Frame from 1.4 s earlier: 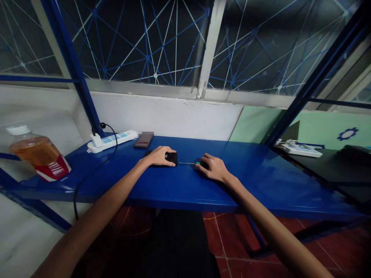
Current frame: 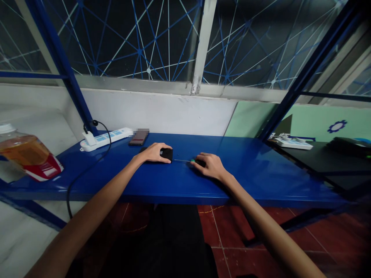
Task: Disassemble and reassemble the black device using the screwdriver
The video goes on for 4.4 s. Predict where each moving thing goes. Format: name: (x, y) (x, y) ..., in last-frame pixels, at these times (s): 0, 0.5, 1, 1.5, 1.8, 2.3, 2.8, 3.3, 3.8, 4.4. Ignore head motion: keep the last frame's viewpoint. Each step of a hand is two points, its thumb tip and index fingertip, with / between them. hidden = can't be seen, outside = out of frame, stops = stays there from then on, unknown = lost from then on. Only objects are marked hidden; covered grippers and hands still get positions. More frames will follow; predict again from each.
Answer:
green and black screwdriver: (193, 161) (194, 163) (193, 163) (194, 161) (195, 160) (198, 156) stops
black device casing: (162, 154) (162, 154) (162, 155) (161, 155) (160, 155) (155, 156) (157, 156) (157, 156) (157, 157) (155, 163)
left hand: (171, 162)/(173, 149) (171, 162)/(173, 150) (171, 162)/(174, 150) (171, 162)/(174, 150) (174, 161)/(177, 153) (178, 153)/(180, 153) (169, 157)/(173, 149) (164, 161)/(170, 150) (165, 161)/(169, 149) (167, 150)/(161, 142)
right hand: (191, 162)/(196, 164) (190, 165)/(196, 163) (191, 167)/(198, 163) (191, 161)/(198, 166) (192, 159)/(199, 164) (195, 155)/(203, 161) stops

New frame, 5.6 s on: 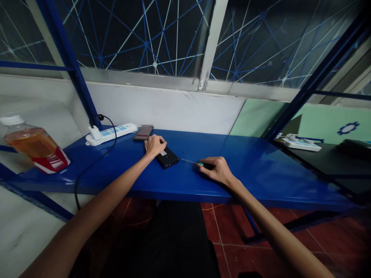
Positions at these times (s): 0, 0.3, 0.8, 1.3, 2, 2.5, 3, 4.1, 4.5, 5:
left hand: (164, 142)/(164, 144) (163, 142)/(163, 144) (163, 142)/(163, 145) (175, 145)/(169, 150) (179, 150)/(176, 154) (182, 159)/(182, 157) (175, 173)/(187, 153) (176, 170)/(188, 152) stops
right hand: (198, 166)/(198, 164) (198, 165)/(198, 165) (198, 164)/(203, 166) (198, 164)/(203, 162) (199, 163)/(205, 163) (199, 162)/(205, 165) (198, 165)/(204, 163) (200, 162)/(205, 165) (198, 163)/(205, 166) (197, 162)/(204, 168)

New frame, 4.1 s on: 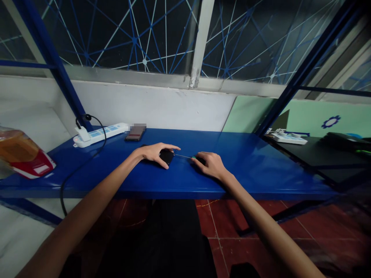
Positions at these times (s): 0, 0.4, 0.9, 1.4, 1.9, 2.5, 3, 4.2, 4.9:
green and black screwdriver: (195, 158) (194, 159) (192, 159) (194, 158) (192, 155) stops
black device casing: (162, 156) (162, 155) (162, 156) (161, 155) (159, 154) (158, 152) (157, 153) (153, 155) (152, 155)
left hand: (168, 169)/(181, 149) (168, 169)/(180, 149) (168, 169)/(180, 150) (168, 169)/(180, 149) (168, 167)/(177, 146) (168, 164)/(175, 146) (170, 162)/(175, 151) (168, 149)/(174, 152) (169, 148)/(173, 152)
right hand: (192, 159)/(198, 162) (190, 160)/(198, 163) (189, 159)/(196, 165) (190, 160)/(195, 158) (189, 158)/(195, 156) stops

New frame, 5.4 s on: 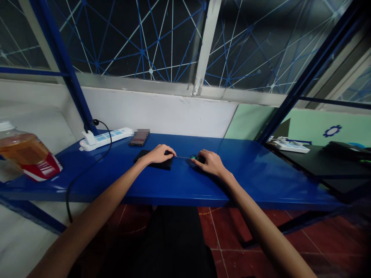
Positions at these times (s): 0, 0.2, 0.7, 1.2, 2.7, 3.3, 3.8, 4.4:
green and black screwdriver: (194, 158) (194, 157) (196, 155) (198, 152) (193, 171) stops
left hand: (173, 155)/(177, 157) (173, 155)/(177, 157) (177, 154)/(177, 156) (174, 151)/(174, 150) (168, 171)/(176, 155) stops
right hand: (192, 159)/(199, 161) (192, 159)/(199, 160) (194, 156)/(201, 157) (197, 153)/(203, 157) (191, 172)/(196, 177) (191, 173)/(196, 176) (190, 173)/(196, 173) (192, 170)/(195, 172)

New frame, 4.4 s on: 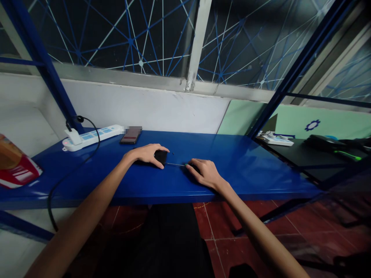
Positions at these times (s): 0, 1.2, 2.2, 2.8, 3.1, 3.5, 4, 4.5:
right hand: (187, 167)/(190, 169) (183, 169)/(190, 170) (184, 164)/(190, 162) (185, 166)/(191, 161) (186, 163)/(193, 162) (185, 166)/(191, 162) stops

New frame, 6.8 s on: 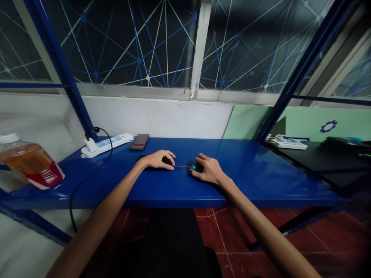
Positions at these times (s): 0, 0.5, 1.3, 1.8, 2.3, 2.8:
green and black screwdriver: (194, 167) (200, 159) stops
black device casing: (159, 163) (154, 163) (157, 162) (156, 146) (163, 147) (178, 139)
green circuit board on metal base: hidden hidden hidden hidden (153, 148) (154, 160)
left hand: (174, 169)/(175, 168) (179, 157)/(180, 158) (164, 168)/(169, 155) (155, 134)/(163, 137) (162, 137)/(161, 138) (166, 154)/(165, 154)
right hand: (191, 169)/(199, 168) (197, 160)/(204, 161) (198, 160)/(201, 160) (200, 153)/(206, 156) (167, 151)/(175, 162) (182, 137)/(187, 148)

